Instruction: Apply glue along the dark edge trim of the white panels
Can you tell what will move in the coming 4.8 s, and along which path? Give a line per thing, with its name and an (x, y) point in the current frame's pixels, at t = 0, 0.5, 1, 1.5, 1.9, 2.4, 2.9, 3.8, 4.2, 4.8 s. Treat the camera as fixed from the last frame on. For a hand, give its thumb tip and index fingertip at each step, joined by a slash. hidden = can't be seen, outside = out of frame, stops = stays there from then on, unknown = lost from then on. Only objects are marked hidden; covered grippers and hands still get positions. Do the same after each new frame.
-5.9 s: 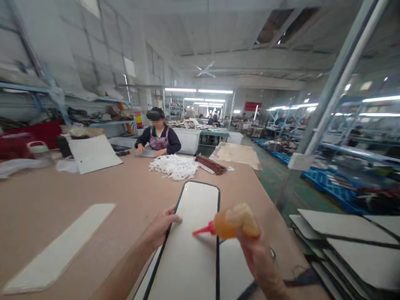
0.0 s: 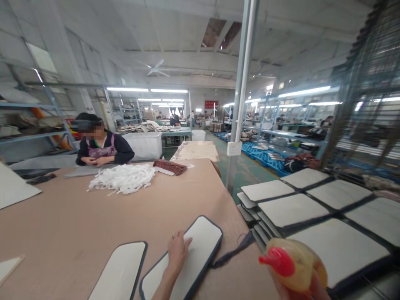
amber glue bottle with red nozzle: hidden hidden (268, 225) (261, 202) (212, 210) (197, 210) (204, 207) (206, 218) (206, 226) (211, 228)
white panel with dark edge trim: (119, 273) (119, 273) (119, 273) (150, 270) (115, 290) (111, 293) (110, 285) (122, 275) (116, 280) (112, 279)
left hand: (187, 239)/(184, 232) (193, 234)/(188, 230) (192, 235)/(189, 227) (182, 236)/(183, 245) (134, 256)/(129, 263) (123, 261)/(127, 269) (119, 244)/(116, 255) (113, 232)/(113, 242) (111, 229)/(115, 235) (111, 224)/(117, 228)

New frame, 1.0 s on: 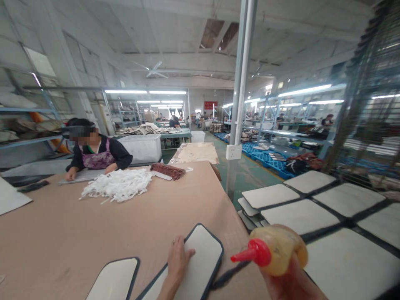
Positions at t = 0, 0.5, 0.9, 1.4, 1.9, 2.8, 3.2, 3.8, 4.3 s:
amber glue bottle with red nozzle: (275, 250) (266, 224) (205, 241) (184, 243) (195, 237) (197, 252) (197, 263) (203, 263) (208, 261)
white panel with dark edge trim: (114, 282) (140, 296) outside outside outside outside outside outside (108, 293)
left hand: (189, 250)/(186, 240) (173, 264)/(174, 274) outside outside (82, 293)/outside (81, 270)/(84, 280) (80, 265)/(88, 270) (82, 257)/(93, 258) (87, 247)/(99, 245)
right hand: (292, 252)/(278, 237) (283, 225)/(271, 203) (215, 249)/(209, 216) (191, 251)/(190, 211) (203, 249)/(198, 220) (203, 269)/(202, 230) (203, 277)/(203, 230) (208, 275)/(208, 238) (211, 277)/(214, 247)

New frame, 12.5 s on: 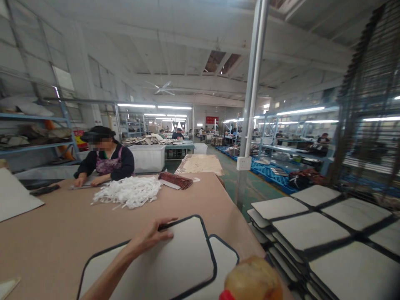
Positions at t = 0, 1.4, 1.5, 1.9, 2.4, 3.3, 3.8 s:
amber glue bottle with red nozzle: (251, 283) (259, 247) (259, 251) (265, 275) (265, 278) (262, 263) (258, 256)
white panel with dark edge trim: (168, 262) outside outside outside outside (132, 299) (149, 284)
left hand: (174, 235)/(179, 219) (150, 270)/(167, 255) (149, 272)/(166, 257) (148, 268)/(162, 257) (144, 265)/(162, 249) (142, 248)/(154, 231) (150, 244)/(158, 229)
right hand: (252, 238)/(243, 237) (268, 259)/(258, 216) (269, 265)/(260, 218) (280, 275)/(263, 227) (279, 270)/(263, 229) (268, 281)/(272, 234) (260, 274)/(267, 233)

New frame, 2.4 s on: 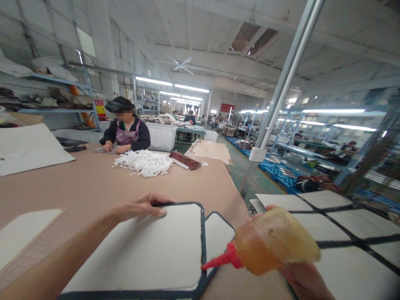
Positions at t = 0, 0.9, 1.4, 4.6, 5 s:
amber glue bottle with red nozzle: (271, 242) (270, 233) (264, 228) (241, 208) (240, 208)
white panel with dark edge trim: (144, 253) (155, 235) (168, 230) (175, 230) (192, 216)
left hand: (168, 214)/(180, 207) (165, 203)/(172, 194) (171, 201)/(175, 193) (180, 193)/(178, 194) (184, 205)/(187, 197)
right hand: (288, 237)/(275, 208) (274, 244)/(283, 214) (265, 240)/(277, 214) (243, 218)/(252, 201) (242, 215)/(252, 200)

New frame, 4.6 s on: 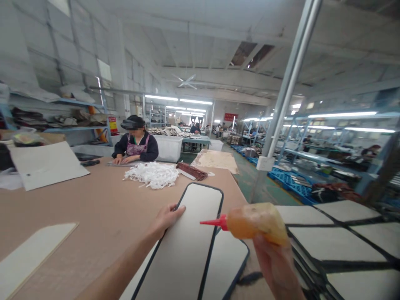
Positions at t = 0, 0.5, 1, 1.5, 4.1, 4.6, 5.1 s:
amber glue bottle with red nozzle: (253, 223) (252, 222) (262, 229) (251, 229) hidden (279, 248) (264, 251)
white panel with dark edge trim: (186, 246) (200, 232) (198, 224) (195, 231) (206, 262) (200, 281) (200, 281)
left hand: (190, 206)/(188, 207) (195, 219)/(197, 210) (188, 216)/(187, 202) (191, 216)/(189, 201) (197, 244)/(196, 233) (195, 234)/(195, 225) outside
right hand: (257, 233)/(264, 215) (255, 230)/(264, 213) (264, 237)/(279, 219) (253, 235)/(263, 218) unknown

